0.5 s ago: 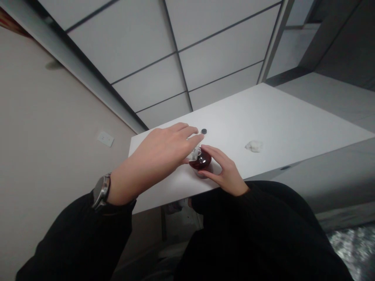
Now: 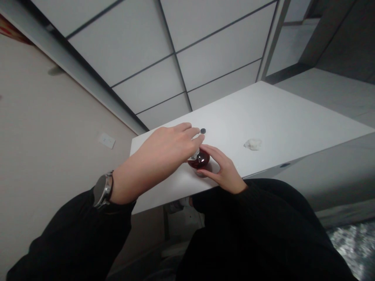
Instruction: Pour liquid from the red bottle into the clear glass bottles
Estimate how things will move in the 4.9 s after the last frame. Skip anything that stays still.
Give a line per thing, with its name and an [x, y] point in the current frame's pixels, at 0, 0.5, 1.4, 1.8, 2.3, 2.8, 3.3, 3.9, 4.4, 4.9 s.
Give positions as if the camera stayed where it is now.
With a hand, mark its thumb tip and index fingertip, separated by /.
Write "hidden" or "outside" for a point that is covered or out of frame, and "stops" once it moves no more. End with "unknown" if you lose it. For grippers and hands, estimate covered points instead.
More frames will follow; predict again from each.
clear square glass bottle: [193, 155] [194, 157] [186, 126] [186, 125] [192, 156] [176, 143] [179, 141] [183, 148] [189, 151] [189, 151]
dark red bottle: [200, 161] [200, 161] [202, 164] [200, 171] [198, 161] stops
left hand: [192, 150]/[198, 143] [193, 150]/[200, 145] [200, 145]/[215, 131] [201, 149]/[225, 128] [193, 146]/[211, 132] [178, 158]/[180, 129] [176, 145]/[170, 131] [178, 160]/[171, 139] stops
right hand: [197, 170]/[197, 145] [197, 170]/[197, 145] [196, 170]/[196, 147] [196, 169]/[195, 148] [196, 169]/[196, 146] [196, 170]/[201, 142] outside/[259, 273] [246, 165]/[246, 156] [201, 135]/[193, 128] [196, 135]/[197, 127]

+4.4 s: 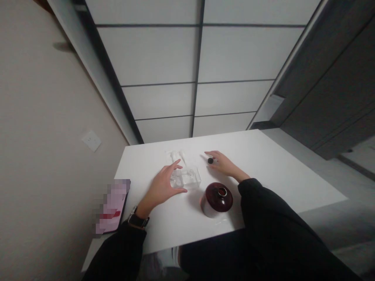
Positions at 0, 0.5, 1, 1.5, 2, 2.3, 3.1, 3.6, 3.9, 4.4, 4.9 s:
dark red bottle: [216, 200] [216, 200] [216, 200] [219, 199] [223, 184] [227, 174] [221, 171] stops
small black bottle cap: [210, 161] [237, 168] [226, 193] [225, 193] [234, 180] [234, 164] [225, 161] stops
white pump head with tube: [174, 156] [174, 156] [174, 156] [174, 156] [174, 156] [174, 156] [174, 156] [174, 156] [175, 156] [177, 161] [179, 175]
left hand: [185, 189]/[181, 160] [185, 187]/[184, 161] [186, 187]/[184, 161] [186, 188]/[185, 161] [185, 186]/[185, 162] [186, 187]/[186, 162] [197, 187]/[189, 160] [172, 154]/[168, 150] [179, 154]/[175, 151] [178, 166]/[171, 155] [187, 184]/[179, 169]
right hand: [210, 164]/[204, 154] [231, 172]/[233, 163] [219, 198]/[219, 189] [221, 199]/[216, 178] [225, 180]/[224, 174] [228, 165]/[228, 161] [238, 167]/[223, 150] [249, 164]/[229, 151] [247, 165]/[229, 154] [241, 165]/[227, 157] [239, 165]/[226, 157]

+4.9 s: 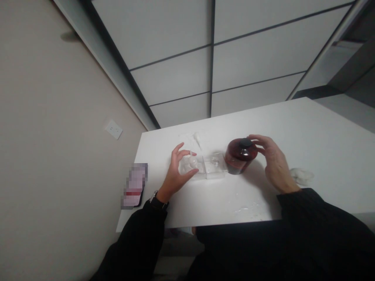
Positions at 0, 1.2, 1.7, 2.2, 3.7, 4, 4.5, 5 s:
left hand: [199, 169]/[189, 153] [203, 174]/[193, 155] [203, 174]/[193, 156] [204, 174]/[194, 155] [204, 174]/[197, 160] [204, 174]/[195, 159] [204, 174]/[199, 164] [203, 166]/[191, 159]
right hand: [267, 147]/[248, 138] [265, 147]/[249, 140] [263, 148]/[249, 141] [260, 148]/[247, 143] [261, 149]/[248, 141] [261, 149]/[248, 141] [259, 149]/[246, 142] [241, 160]/[245, 140]

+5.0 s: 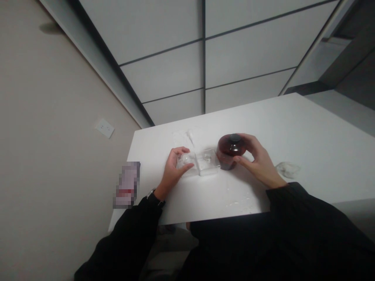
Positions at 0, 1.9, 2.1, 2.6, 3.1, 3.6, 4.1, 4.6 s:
white pump head with tube: [189, 136] [189, 136] [189, 136] [188, 136] [199, 137] [204, 153] [207, 156] [206, 156]
left hand: [193, 164]/[183, 157] [196, 192]/[185, 149] [163, 161]/[159, 139] [197, 133]/[191, 131] [207, 142]/[202, 131] [213, 160]/[213, 151] [211, 162]/[214, 139] [212, 168]/[215, 134]
right hand: [230, 156]/[234, 136] [256, 139]/[234, 135] [252, 132]/[248, 142] [254, 127]/[262, 145] [258, 128]/[262, 146] [255, 130]/[258, 147] stops

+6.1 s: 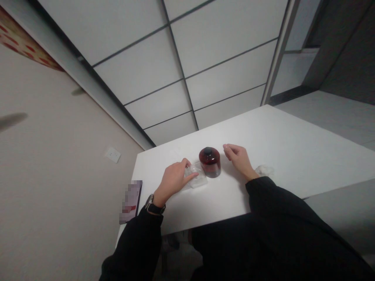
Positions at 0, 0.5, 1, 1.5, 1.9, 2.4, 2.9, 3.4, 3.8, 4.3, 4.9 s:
left hand: [196, 174]/[189, 168] [199, 175]/[190, 167] [195, 172]/[190, 166] [195, 172]/[190, 169] [196, 173]/[190, 167] [197, 173]/[191, 168] [195, 172]/[194, 168] [168, 197]/[160, 180] [170, 205]/[168, 189] [172, 205]/[170, 189] [172, 202]/[171, 188]
right hand: [222, 144]/[230, 158] [223, 144]/[230, 159] [208, 168]/[208, 149] [203, 179]/[212, 143] [203, 179]/[211, 143] [203, 179]/[209, 144] [202, 178]/[208, 145] [228, 166]/[232, 147] [232, 174]/[227, 164] [233, 175]/[226, 167] [235, 174]/[227, 166]

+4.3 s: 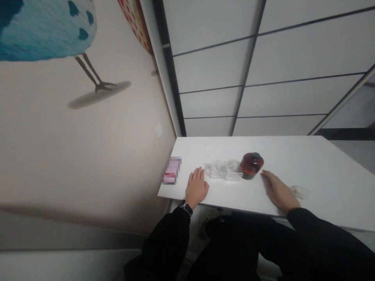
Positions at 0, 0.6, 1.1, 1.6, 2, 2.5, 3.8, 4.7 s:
left hand: [204, 181]/[204, 170] [205, 180]/[205, 169] [180, 171]/[180, 159] [177, 170]/[177, 159] [222, 173]/[211, 151] [225, 171]/[216, 155] [224, 168]/[221, 162] [222, 167]/[214, 158]
right hand: [264, 180]/[259, 172] [266, 180]/[259, 171] [265, 180]/[259, 174] [267, 180]/[261, 175] [264, 180]/[261, 171] [269, 186]/[263, 186] [253, 159]/[259, 145] [244, 159]/[248, 150]

